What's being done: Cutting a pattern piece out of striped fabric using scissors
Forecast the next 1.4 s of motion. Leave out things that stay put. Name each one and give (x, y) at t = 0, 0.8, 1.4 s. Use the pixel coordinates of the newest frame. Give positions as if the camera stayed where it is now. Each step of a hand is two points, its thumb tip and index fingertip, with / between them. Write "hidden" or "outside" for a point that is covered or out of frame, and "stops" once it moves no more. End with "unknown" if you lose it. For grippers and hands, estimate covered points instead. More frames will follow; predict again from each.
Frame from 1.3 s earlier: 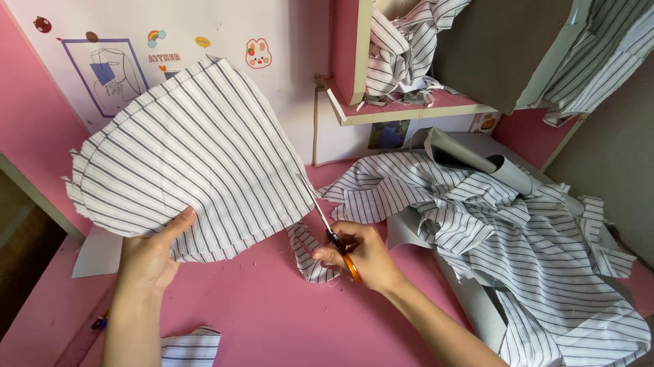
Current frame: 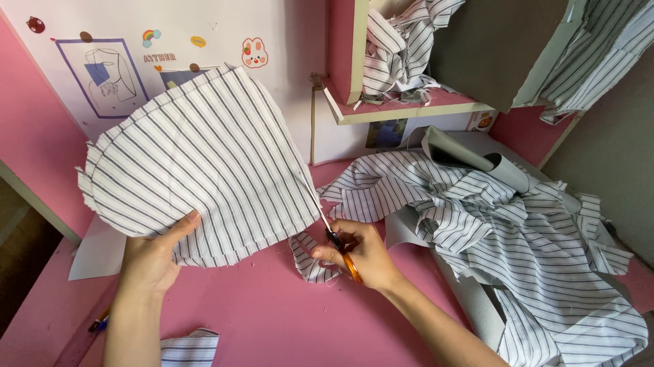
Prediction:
striped fabric pattern piece: (202, 169) (214, 177) (217, 177)
left hand: (192, 220)/(171, 185) (199, 221)/(184, 186) (209, 223)/(192, 188)

